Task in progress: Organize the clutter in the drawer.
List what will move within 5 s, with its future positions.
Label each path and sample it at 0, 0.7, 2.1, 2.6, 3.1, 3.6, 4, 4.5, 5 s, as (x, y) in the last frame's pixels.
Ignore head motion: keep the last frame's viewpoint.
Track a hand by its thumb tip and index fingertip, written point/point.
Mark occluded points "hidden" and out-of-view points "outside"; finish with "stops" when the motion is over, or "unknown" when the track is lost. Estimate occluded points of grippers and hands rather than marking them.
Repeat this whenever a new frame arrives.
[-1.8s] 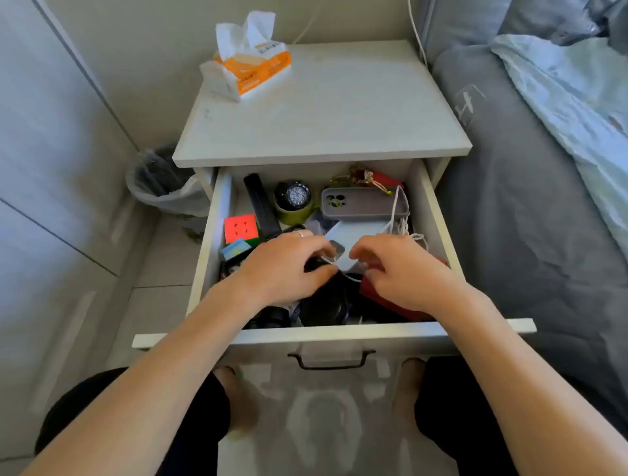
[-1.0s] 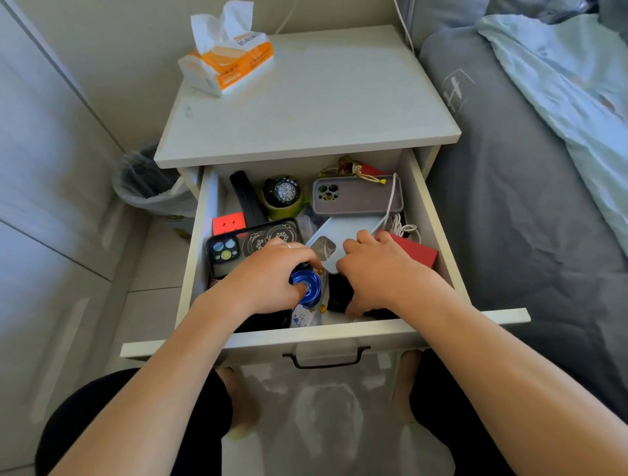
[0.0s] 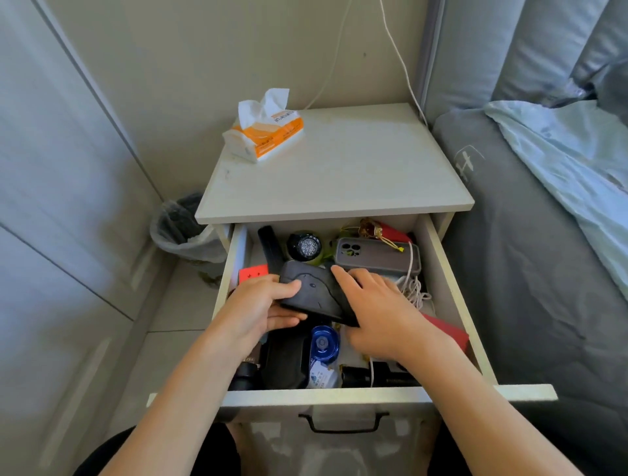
plain black phone case: (319, 292) (354, 266) (403, 261) (369, 270) (347, 256) (345, 268) (305, 249) (295, 236) (297, 240)
phone case with circular pattern: (296, 285) (296, 285) (296, 285) (319, 302) (292, 299) stops
green tape roll: (306, 252) (307, 252) (363, 264) (361, 342) stops
left hand: (300, 284)/(302, 286) (302, 252)/(306, 233) (361, 292)/(360, 281) (291, 280)/(314, 267) (264, 276)/(277, 274) (278, 275)/(297, 256) (272, 252)/(291, 242) (266, 239)/(274, 230) (264, 246)/(267, 243)
right hand: (340, 326)/(333, 260) (382, 286)/(381, 266) (420, 296)/(416, 262) (394, 300)/(385, 260) (375, 282)/(368, 253) (371, 289)/(365, 258) (329, 255)/(326, 232) (299, 260)/(298, 262) (311, 276)/(318, 287)

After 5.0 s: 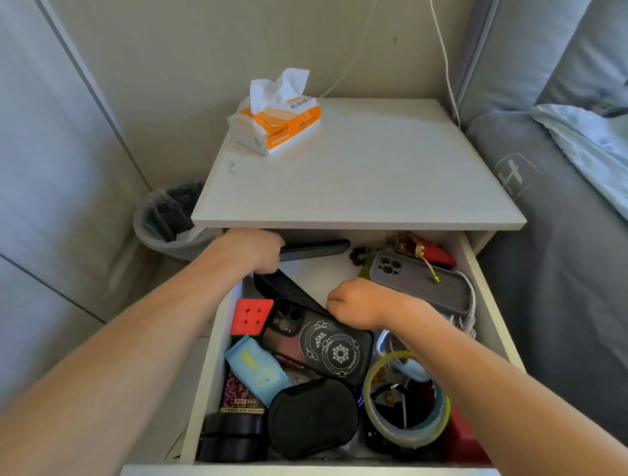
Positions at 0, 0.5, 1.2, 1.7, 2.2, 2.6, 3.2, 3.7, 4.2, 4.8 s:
plain black phone case: (309, 249) (309, 264) (296, 264) (322, 265) (331, 278) stops
phone case with circular pattern: (318, 341) (318, 341) (318, 341) (318, 341) (336, 365) (321, 341) (345, 342) (284, 321) (283, 304) hidden
light blue phone case: (416, 335) (416, 335) (416, 335) (416, 335) (416, 335) (416, 335) (438, 336) (448, 312) (481, 307) (307, 287)
long black case: (285, 290) (285, 290) (309, 302) (323, 311) stops
left hand: (270, 255)/(273, 250) (285, 268)/(274, 273) (283, 275)/(274, 285) (310, 276)/(310, 282) (316, 368)/(329, 326) (308, 353)/(308, 314) (358, 330)/(368, 323) (366, 329)/(384, 310) (358, 313)/(375, 314) (263, 278)/(266, 279)
right hand: (328, 295)/(333, 308) (335, 273)/(343, 262) (344, 271)/(345, 273) (394, 293)/(380, 282) (351, 371)/(358, 367) (351, 366)/(346, 356) (431, 322)/(454, 324) (464, 307)/(458, 280) (489, 307)/(468, 295) (365, 278)/(353, 275)

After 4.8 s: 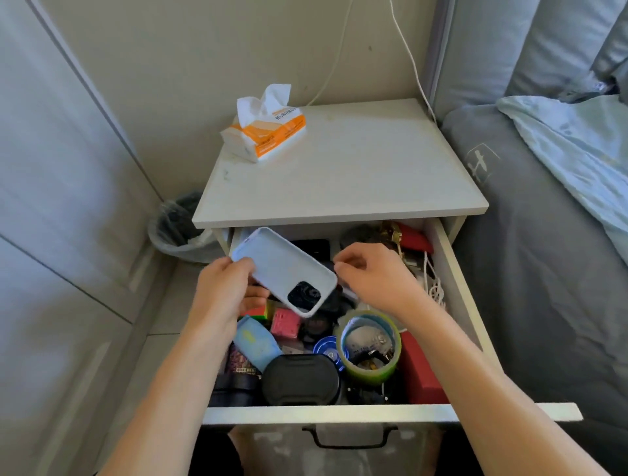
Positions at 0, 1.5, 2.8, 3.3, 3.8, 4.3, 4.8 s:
light blue phone case: (285, 271) (306, 259) (304, 244) (298, 249) stops
gray phone case: (389, 254) (389, 254) (389, 254) (389, 254) (389, 254) (398, 266) (365, 256)
left hand: (252, 267)/(256, 269) (290, 267)/(273, 245) (283, 261)/(289, 256) (275, 265)/(275, 268) (285, 262)/(283, 256) (362, 269)/(388, 262) (325, 262)/(337, 272)
right hand: (338, 262)/(329, 261) (349, 260)/(341, 266) (349, 249)/(347, 263) (338, 264)/(339, 265) (353, 268)/(341, 262) (443, 281)/(420, 266) (430, 273)/(411, 254)

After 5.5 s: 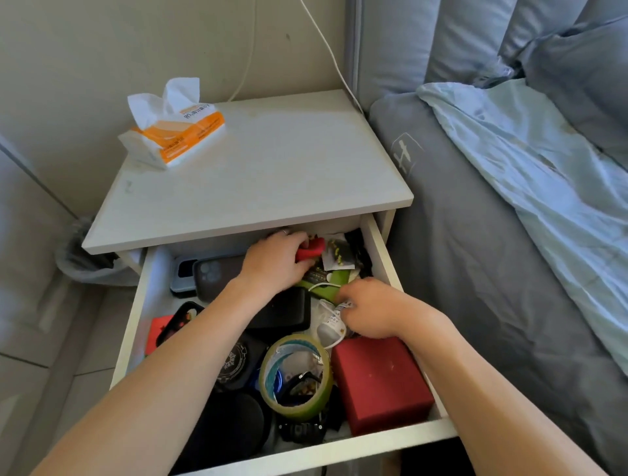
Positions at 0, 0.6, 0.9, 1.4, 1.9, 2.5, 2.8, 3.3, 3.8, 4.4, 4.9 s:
phone case with circular pattern: (231, 355) (231, 355) (231, 355) (231, 355) (231, 355) (231, 355) (231, 355) (231, 355) (231, 355) (188, 270) (185, 267)
green tape roll: (295, 377) (295, 377) (295, 377) (295, 377) (282, 332) (277, 305) (283, 307) (279, 326) (275, 337) (270, 350) (270, 350)
red box with gold lettering: (381, 383) (381, 383) (381, 383) (381, 383) (368, 372) (373, 359) (355, 281) (331, 297) (354, 282) stops
red pouch with gold trim: (310, 248) (273, 239) (271, 238) (285, 249) stops
green packet: (326, 283) (306, 254) (306, 262) (322, 286) (322, 286) (322, 286) (322, 286) (322, 286) (322, 286) (322, 286) hidden
left hand: (314, 259)/(308, 242) (273, 245)/(266, 246) (279, 243)/(268, 251) (296, 308)/(303, 277) (287, 378)/(299, 295) (280, 336)/(286, 261) (287, 339)/(291, 261) (271, 327)/(278, 291) (156, 370)/(183, 351) (166, 289)/(173, 274) (162, 287)/(168, 273)
right hand: (345, 311)/(336, 303) (340, 256)/(346, 253) (325, 279)/(335, 261) (327, 337)/(330, 272) (347, 424)/(338, 327) (341, 362)/(345, 319) (366, 265)/(375, 259) (328, 279)/(336, 277) (232, 331)/(261, 340) (230, 322)/(238, 315) (252, 309)/(236, 292)

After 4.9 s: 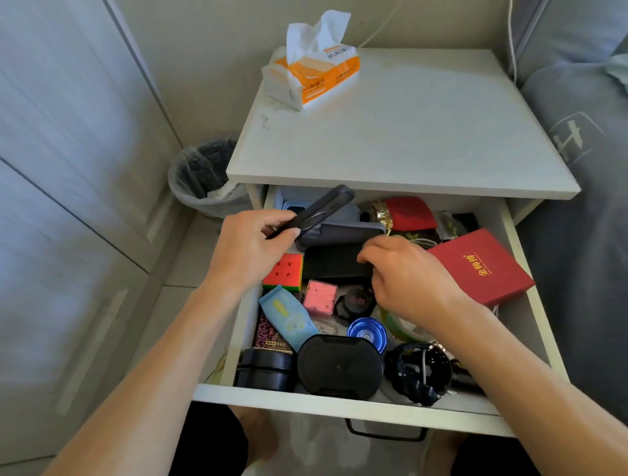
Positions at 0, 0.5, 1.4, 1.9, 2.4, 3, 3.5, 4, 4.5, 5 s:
phone case with circular pattern: (312, 213) (313, 244) (316, 292) stops
light blue phone case: (294, 207) (294, 207) (294, 207) (294, 207) (294, 207) (294, 207) (294, 207) (334, 238) hidden hidden
gray phone case: (341, 233) (336, 229) (324, 221) (342, 213) (330, 210) (324, 213) (329, 218) stops
left hand: (293, 227)/(299, 215) (295, 252)/(307, 237) (300, 240)/(297, 214) (322, 228)/(335, 223) (324, 227)/(341, 225) (316, 227)/(336, 214) (308, 232)/(328, 219) (310, 229)/(317, 228) (305, 230)/(320, 221) (308, 221)/(346, 212)
right hand: (372, 269)/(355, 248) (375, 273)/(366, 253) (353, 206)/(347, 199) (369, 212)/(366, 222) (353, 231)/(363, 230) (350, 230)/(361, 223) (380, 230)/(388, 223) (347, 242)/(368, 227) (351, 234)/(374, 226) (354, 233)/(360, 225)

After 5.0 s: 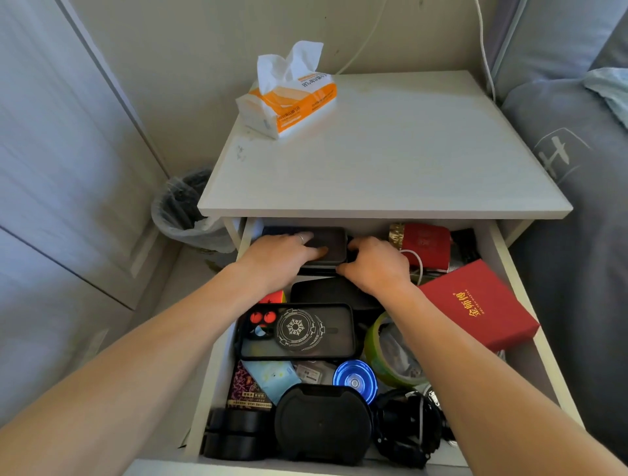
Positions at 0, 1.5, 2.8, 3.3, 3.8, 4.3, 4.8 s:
phone case with circular pattern: (297, 332) (299, 330) (267, 298) (282, 320) (287, 351) (290, 334) (293, 316)
green tape roll: (394, 351) (394, 351) (394, 351) (394, 351) (394, 351) (394, 351) (424, 342)
red box with gold lettering: (478, 305) (478, 305) (478, 305) (478, 305) (478, 305) (523, 315) (464, 361)
long black case: (334, 292) (334, 292) (334, 292) (335, 282) (346, 286) (332, 283) (319, 278)
black oval hard case: (323, 423) (328, 415) (359, 431) stops
left hand: (290, 252)/(330, 240) (268, 353)/(285, 351) (303, 265)/(273, 246) (316, 306)/(285, 258) (312, 296)/(283, 240) (339, 306)/(343, 269) (429, 378)/(432, 292)
right hand: (339, 262)/(346, 252) (323, 434)/(315, 371) (342, 328)/(336, 297) (374, 299)/(367, 256) (362, 306)/(374, 259) (418, 300)/(421, 266) (474, 429)/(492, 327)

